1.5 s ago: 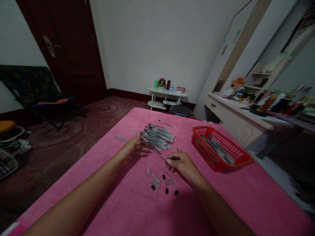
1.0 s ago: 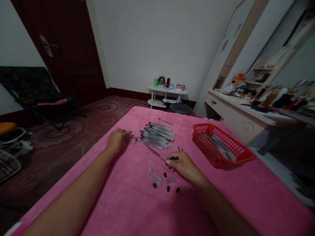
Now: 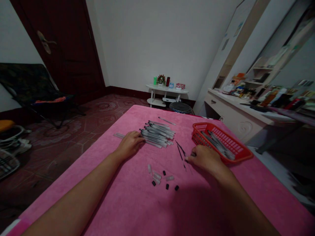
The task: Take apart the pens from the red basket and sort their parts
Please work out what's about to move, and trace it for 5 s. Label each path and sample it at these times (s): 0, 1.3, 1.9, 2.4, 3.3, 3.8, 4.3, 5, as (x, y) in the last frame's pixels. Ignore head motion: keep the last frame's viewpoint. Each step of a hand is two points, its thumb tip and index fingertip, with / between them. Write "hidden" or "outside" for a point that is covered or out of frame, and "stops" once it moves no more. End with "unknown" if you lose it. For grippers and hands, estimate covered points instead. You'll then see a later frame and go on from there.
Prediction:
thin black ink refill: (182, 149) (175, 147) stops
gray translucent pen: (150, 143) (158, 155) (162, 152) (161, 155) (153, 147) stops
left hand: (144, 143)/(146, 142) (154, 157)/(155, 154) (158, 155)/(156, 156) (158, 154)/(150, 161) (150, 141)/(147, 140) stops
right hand: (187, 157)/(193, 160) (163, 159)/(165, 168) (168, 153)/(168, 161) (170, 154)/(169, 157) (162, 152)/(160, 161) stops

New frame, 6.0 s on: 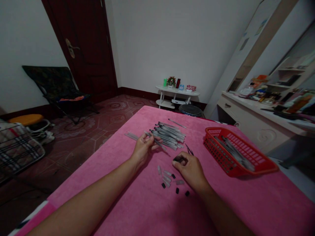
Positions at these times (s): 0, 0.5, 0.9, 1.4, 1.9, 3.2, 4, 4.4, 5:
gray translucent pen: (157, 143) (137, 136) (139, 138) (140, 138) hidden (139, 138) (139, 138) hidden hidden
gray translucent pen: hidden hidden hidden (163, 143) (164, 143) (167, 158) (169, 155) (149, 135) (159, 148)
clear pen cap: hidden hidden hidden hidden hidden hidden (176, 157) (181, 147) (175, 171)
left hand: (156, 136)/(153, 136) (143, 135)/(147, 132) (144, 141)/(151, 138) (149, 139)/(148, 142) (153, 141)/(153, 142) (164, 160)/(163, 158) (167, 158)/(165, 157) (152, 131)/(152, 138) (160, 140)/(158, 139)
right hand: (174, 162)/(175, 163) (172, 164)/(171, 165) (171, 166)/(170, 167) (170, 166)/(169, 168) (179, 149)/(177, 145) (169, 158)/(172, 167) (172, 155)/(174, 164) (184, 151)/(181, 152) (173, 155)/(169, 153)

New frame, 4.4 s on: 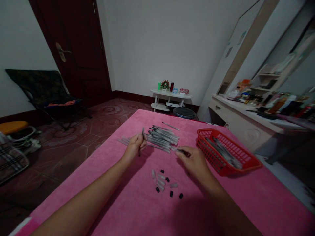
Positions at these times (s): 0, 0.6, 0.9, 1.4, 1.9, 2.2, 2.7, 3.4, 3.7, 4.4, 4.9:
gray translucent pen: (142, 140) (153, 152) (154, 150) (156, 150) (156, 151) (156, 151) (156, 151) (156, 152) (157, 153) (154, 151) (145, 145)
thin black ink refill: hidden hidden hidden hidden hidden hidden hidden hidden hidden (164, 163) (190, 160)
clear pen cap: (174, 149) (168, 174) stops
left hand: (145, 136)/(146, 142) (153, 144)/(152, 143) (153, 142)/(150, 142) (154, 145)/(151, 145) (154, 145)/(151, 145) (154, 145)/(151, 145) (154, 145)/(150, 145) (155, 147)/(151, 146) (154, 146)/(151, 147) (154, 145)/(151, 146) (145, 139)/(145, 139)
right hand: (176, 154)/(174, 155) (166, 158)/(163, 156) (165, 158)/(163, 164) (165, 158)/(166, 161) (165, 158)/(165, 162) (165, 159)/(164, 161) (164, 159)/(164, 162) (165, 162)/(166, 164) (169, 162)/(168, 165) (163, 166)/(166, 170) (197, 164)/(200, 170)

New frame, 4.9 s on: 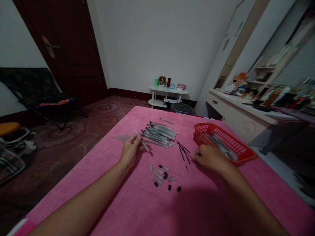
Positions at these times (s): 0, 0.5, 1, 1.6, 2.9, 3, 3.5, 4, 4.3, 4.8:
gray translucent pen: (142, 141) (135, 134) (136, 140) hidden (129, 139) stops
gray translucent pen: (156, 144) (156, 144) (156, 144) (151, 144) (155, 153) (155, 151) (155, 151) (156, 151) (152, 153) (157, 151)
left hand: (142, 135)/(142, 135) (133, 129)/(133, 127) (133, 139)/(139, 137) (139, 138)/(139, 139) (153, 143)/(152, 142) (153, 143)/(152, 143) (152, 142)/(151, 141) (155, 142)/(153, 142) (151, 144)/(150, 140) (152, 141)/(150, 140)
right hand: (194, 157)/(198, 162) (188, 154)/(196, 160) (178, 152)/(178, 154) (165, 150)/(163, 148) (159, 156)/(158, 166) stops

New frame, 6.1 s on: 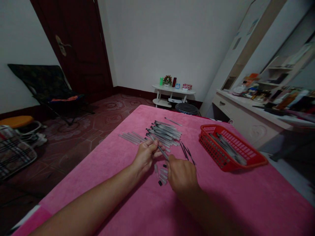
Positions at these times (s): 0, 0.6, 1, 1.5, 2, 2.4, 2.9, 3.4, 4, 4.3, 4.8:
left hand: (158, 140)/(157, 143) (158, 148)/(162, 143) (162, 156)/(166, 153) (163, 158)/(165, 155) stops
right hand: (170, 162)/(170, 163) (167, 158)/(168, 163) (173, 152)/(174, 162) (172, 152)/(174, 163) (172, 154)/(174, 162) (173, 152)/(174, 162) (170, 157)/(172, 157) (171, 156)/(172, 163) (170, 155)/(172, 160) (169, 158)/(171, 157) (173, 159)/(172, 162)

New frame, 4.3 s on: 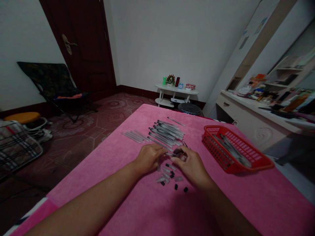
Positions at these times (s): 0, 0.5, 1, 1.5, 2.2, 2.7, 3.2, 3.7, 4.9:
gray translucent pen: (166, 154) (168, 155) (165, 152) (168, 156) (168, 157) (142, 134) (130, 140) (129, 143) (129, 143)
thin black ink refill: hidden hidden hidden hidden hidden (180, 145) (193, 148) (193, 154) (192, 153)
gray translucent pen: hidden hidden hidden hidden hidden (160, 144) (160, 144) (160, 144) (167, 154)
left hand: (164, 156)/(167, 154) (164, 158)/(167, 156) (162, 155)/(166, 153) (166, 158)/(167, 156) (171, 160)/(171, 158) (147, 131)/(145, 130) (132, 139)/(127, 136) (132, 134)/(129, 133) (165, 155)/(168, 151)
right hand: (172, 157)/(174, 156) (176, 158)/(175, 162) (173, 173)/(173, 171) (172, 158)/(171, 159) (172, 166)/(171, 166) (187, 157)/(187, 160) (197, 157)/(199, 162) (195, 157)/(201, 162) (170, 158)/(174, 167)

